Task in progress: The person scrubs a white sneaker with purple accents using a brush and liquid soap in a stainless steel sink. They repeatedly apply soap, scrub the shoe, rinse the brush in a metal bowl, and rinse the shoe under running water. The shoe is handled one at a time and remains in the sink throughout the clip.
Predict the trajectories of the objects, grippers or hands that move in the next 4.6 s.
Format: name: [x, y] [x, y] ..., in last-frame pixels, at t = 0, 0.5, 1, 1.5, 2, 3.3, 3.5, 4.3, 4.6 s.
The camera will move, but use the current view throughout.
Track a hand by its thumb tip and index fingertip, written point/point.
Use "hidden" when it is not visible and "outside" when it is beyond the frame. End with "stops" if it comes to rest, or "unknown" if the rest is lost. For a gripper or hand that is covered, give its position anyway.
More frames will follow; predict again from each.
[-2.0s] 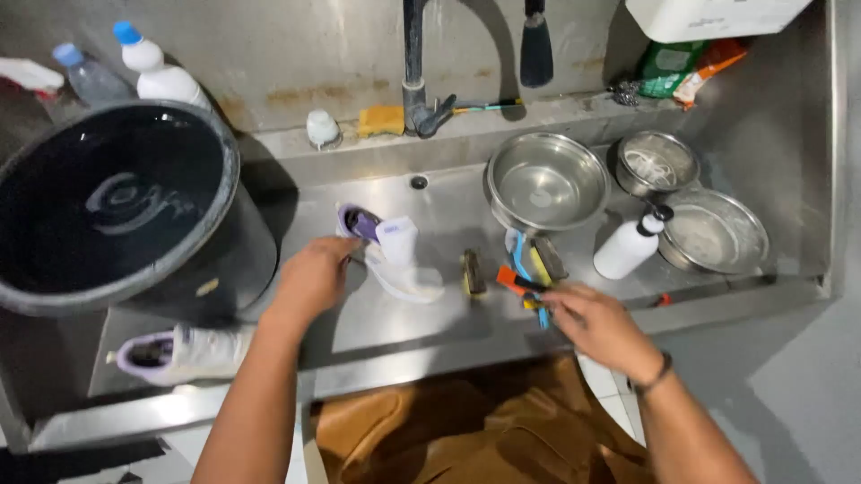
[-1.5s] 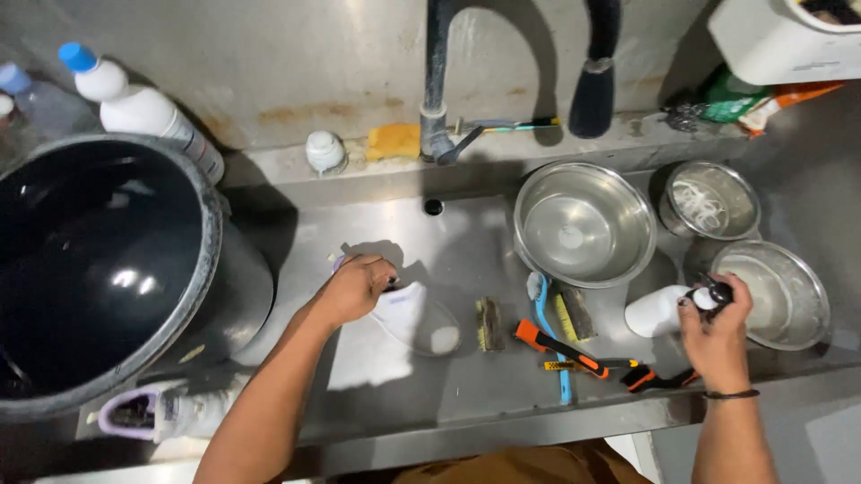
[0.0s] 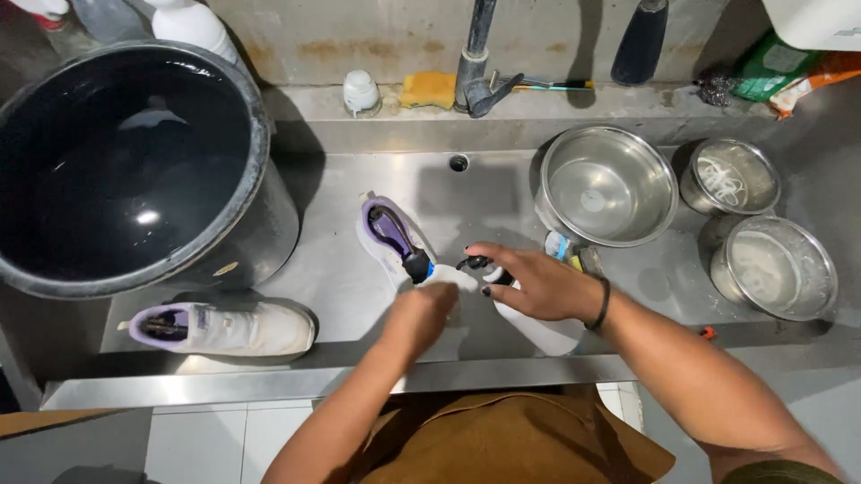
white sneaker with purple lining: [410, 262] [418, 270] [443, 207] [414, 196] [367, 181] [443, 243] [440, 238] [453, 227] [446, 233]
white soap bottle with black pump: [531, 312] [518, 306] [506, 270] [485, 285] [503, 280] [717, 275] [704, 278] stops
wooden scrub brush with yellow bristles: [510, 276] [510, 276] [510, 276] [510, 276] [510, 276] [510, 276] [510, 276] [511, 286] [595, 211]
left hand: [441, 295]/[449, 289] [398, 233]/[394, 236] [398, 206]/[407, 212] [384, 197]/[391, 196] [430, 226]/[428, 222] [407, 253]/[417, 255] [407, 247]/[417, 249] [437, 239]/[436, 225] [429, 228]/[430, 240]
right hand: [487, 284]/[469, 244] [481, 284]/[467, 253] [497, 232]/[508, 191] [475, 247]/[485, 210] [477, 244]/[484, 196] [739, 262]/[799, 246] [724, 266]/[780, 251] [516, 299]/[505, 263] [585, 209]/[601, 192]

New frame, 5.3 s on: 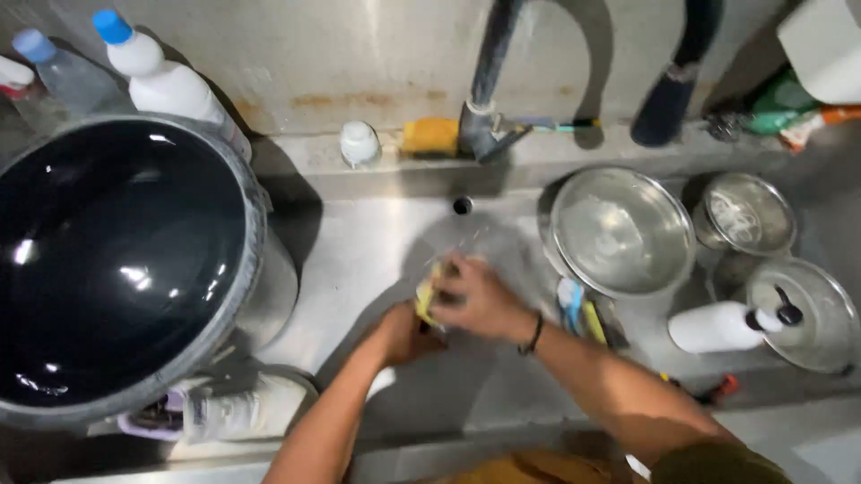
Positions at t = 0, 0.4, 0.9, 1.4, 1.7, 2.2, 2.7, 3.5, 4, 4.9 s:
white sneaker with purple lining: [451, 287] [451, 287] [435, 308] [440, 323] [443, 320] [436, 307] [452, 288] [430, 320] stops
wooden scrub brush with yellow bristles: [433, 296] [470, 266] [601, 249] [479, 264] [483, 266] [593, 230] [425, 320] [443, 300] [478, 272] [457, 285]
left hand: [448, 340]/[431, 319] [449, 321]/[431, 315] [433, 326]/[421, 333] [429, 341]/[427, 328] [442, 348]/[440, 337] [433, 332]/[437, 323] [435, 337]/[430, 331] [430, 338]/[436, 317] [409, 314]/[410, 335] [434, 342]/[427, 308]
right hand: [441, 278]/[449, 274] [456, 273]/[463, 261] [587, 258]/[599, 244] [455, 274]/[461, 260] [461, 272]/[466, 256] [577, 236]/[590, 224] [427, 308]/[427, 291] [441, 300]/[445, 270] [462, 295]/[471, 271] [451, 300]/[455, 272]

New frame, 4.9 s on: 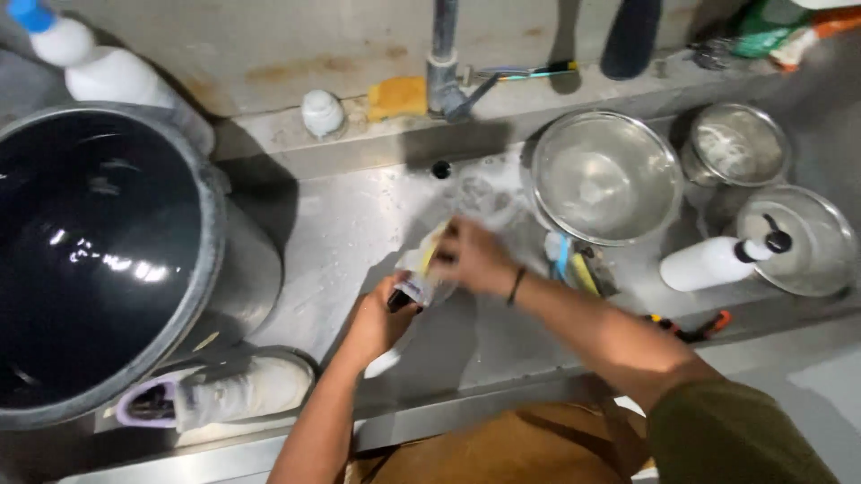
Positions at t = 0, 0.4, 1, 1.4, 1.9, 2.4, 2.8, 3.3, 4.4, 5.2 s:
white sneaker with purple lining: [413, 285] [423, 276] [420, 278] [428, 279] [421, 281] [425, 277] [411, 289] [415, 267] [418, 309] [424, 272]
wooden scrub brush with yellow bristles: [439, 250] [590, 184] [424, 272] [461, 218] [597, 175] [464, 218] [428, 260] [417, 274] [404, 274] [592, 177]
left hand: [419, 308]/[410, 275] [427, 310]/[406, 270] [428, 317]/[413, 267] [420, 314]/[408, 273] [405, 309]/[410, 276] [400, 301]/[411, 272] [404, 306]/[406, 284] [405, 286]/[401, 268] [409, 303]/[398, 263] [415, 290]/[414, 268]
right hand: [433, 265]/[436, 237] [580, 184]/[596, 168] [414, 281]/[426, 238] [442, 221]/[452, 222] [574, 177]/[597, 157] [448, 239]/[454, 215] [426, 272]/[427, 250] [424, 268]/[430, 240] [406, 282]/[403, 265] [571, 185]/[585, 166]

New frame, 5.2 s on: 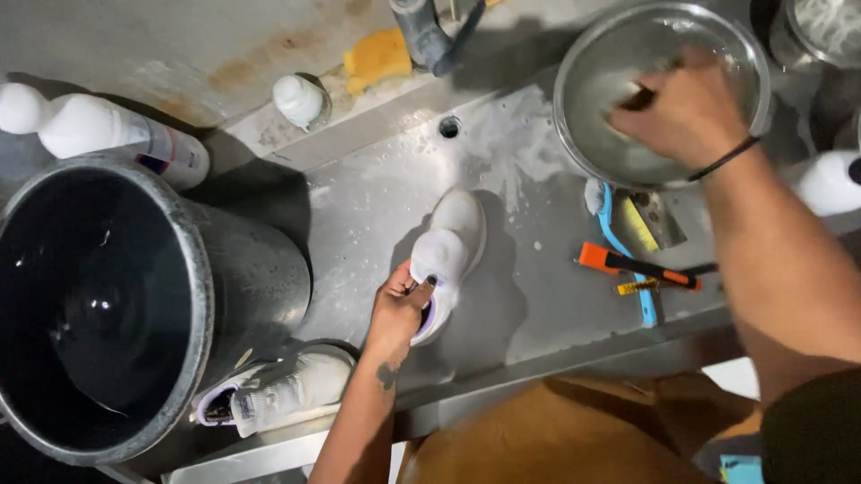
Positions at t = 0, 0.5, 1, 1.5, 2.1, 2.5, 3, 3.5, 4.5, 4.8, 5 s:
white sneaker with purple lining: [441, 258] [441, 304] [448, 272] [439, 276] [425, 293] [422, 310] [425, 302] [433, 304] [436, 306] [433, 307] [429, 308]
wooden scrub brush with yellow bristles: [632, 102] [415, 266] [449, 207] [641, 120] [474, 216] [438, 233] [485, 191] [483, 206] [632, 98] [499, 195] [464, 237]
left hand: [433, 280]/[431, 254] [437, 283]/[434, 258] [439, 287]/[437, 260] [426, 287]/[437, 273] [440, 227]/[439, 228] [433, 250]/[433, 247] [424, 252]/[429, 246] [432, 239]/[443, 232] [441, 254]/[445, 237] [430, 246]/[432, 236] [427, 247]/[433, 242]
right hand: [604, 120]/[623, 89] [428, 249]/[431, 244] [443, 232]/[453, 211] [618, 129]/[646, 95] [456, 228]/[465, 210] [441, 255]/[436, 221] [477, 217]/[479, 190] [479, 233]/[485, 203] [591, 130]/[623, 91] [490, 222]/[500, 185] [457, 260]/[463, 233]

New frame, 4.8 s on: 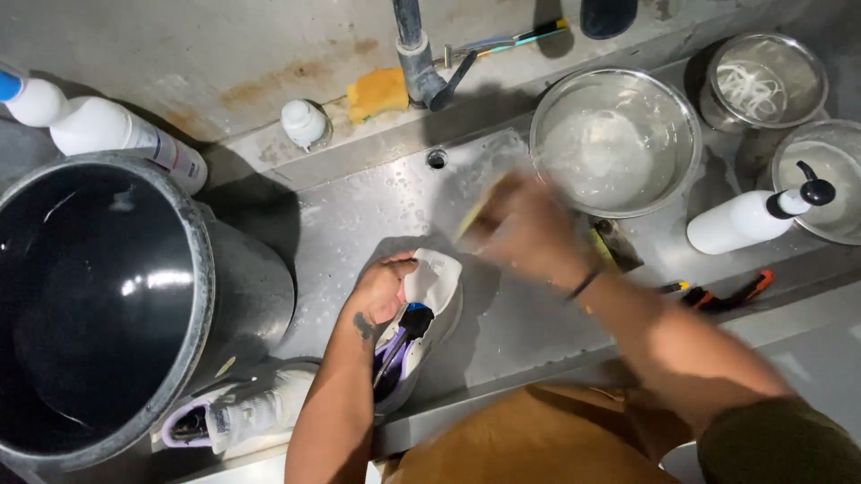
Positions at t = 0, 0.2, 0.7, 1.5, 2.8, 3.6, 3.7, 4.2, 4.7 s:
white sneaker with purple lining: [416, 323] [412, 323] [409, 332] [426, 319] [435, 293] [436, 287] [432, 261] [399, 282] [436, 292]
wooden scrub brush with yellow bristles: [484, 212] [450, 252] [418, 265] [486, 259] [424, 240] [421, 229] [417, 309] [561, 165] [464, 229]
left hand: [415, 263]/[417, 256] [413, 264]/[418, 260] [413, 261]/[418, 264] [390, 365]/[406, 326] [417, 292]/[404, 273] [409, 285]/[401, 269] [404, 286]/[402, 271] [413, 341]/[434, 326] [434, 328]/[418, 278]
right hand: [476, 237]/[485, 205] [443, 272]/[449, 249] [416, 281]/[426, 258] [484, 273]/[490, 230] [426, 282]/[424, 237] [415, 270]/[410, 229] [409, 320]/[395, 284] [544, 198]/[561, 165] [465, 254]/[471, 223]

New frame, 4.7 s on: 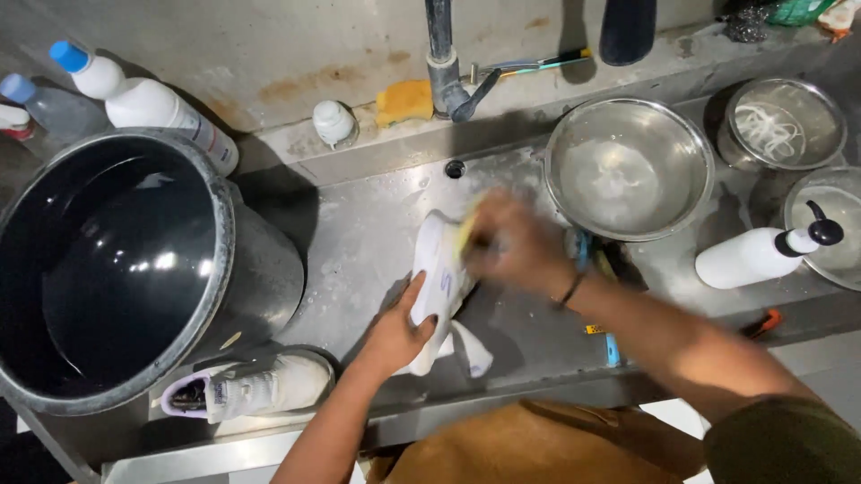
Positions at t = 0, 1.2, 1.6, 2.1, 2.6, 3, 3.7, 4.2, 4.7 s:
white sneaker with purple lining: [439, 289] [408, 294] [424, 300] [416, 303] [415, 299] [420, 305] [426, 294] stops
wooden scrub brush with yellow bristles: [472, 231] [459, 196] [613, 183] [453, 219] [433, 242] [480, 204] [460, 236] [488, 194] [488, 242]
left hand: [433, 322]/[423, 274] [398, 331]/[387, 279] [406, 299]/[400, 267] [395, 291]/[393, 261] [388, 283]/[388, 256] [398, 300]/[396, 257] [440, 321]/[397, 255] [446, 307]/[402, 251] [458, 282]/[451, 230]
right hand: [470, 256]/[480, 226] [437, 226]/[444, 199] [594, 187]/[617, 163] [446, 249]/[446, 212] [440, 232]/[439, 228] [473, 223]/[477, 198] [448, 257]/[457, 230] [480, 208]/[484, 183] [495, 244]/[499, 221]

